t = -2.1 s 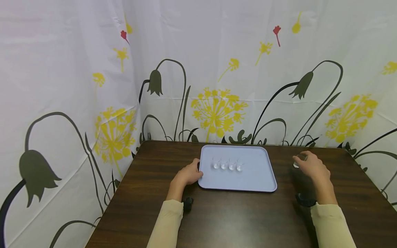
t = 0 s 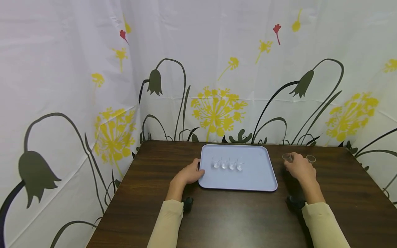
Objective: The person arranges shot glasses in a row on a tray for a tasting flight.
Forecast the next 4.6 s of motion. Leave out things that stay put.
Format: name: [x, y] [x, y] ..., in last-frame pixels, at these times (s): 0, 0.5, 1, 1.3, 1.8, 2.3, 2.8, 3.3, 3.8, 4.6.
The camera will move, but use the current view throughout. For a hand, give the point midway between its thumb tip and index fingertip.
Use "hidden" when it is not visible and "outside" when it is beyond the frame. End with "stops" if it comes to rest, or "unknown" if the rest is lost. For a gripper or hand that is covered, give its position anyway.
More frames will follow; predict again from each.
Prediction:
clear shot glass: [287, 160] [283, 158] [273, 157] [263, 160] [254, 163] [251, 164] [250, 164] stops
right hand: [279, 159] [274, 157] [263, 156] [252, 160] [244, 165] [241, 165] [240, 165] [241, 166] [261, 161] [306, 153]

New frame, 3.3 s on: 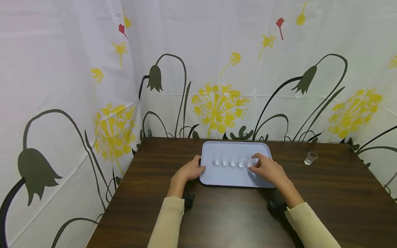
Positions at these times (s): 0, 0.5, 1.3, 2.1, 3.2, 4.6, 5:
clear shot glass: [310, 158] [310, 158] [310, 158] [310, 158] [311, 158] [279, 157] [274, 159]
right hand: [242, 163] [262, 158] [307, 150] [303, 156] [301, 157] [269, 158] [260, 160]

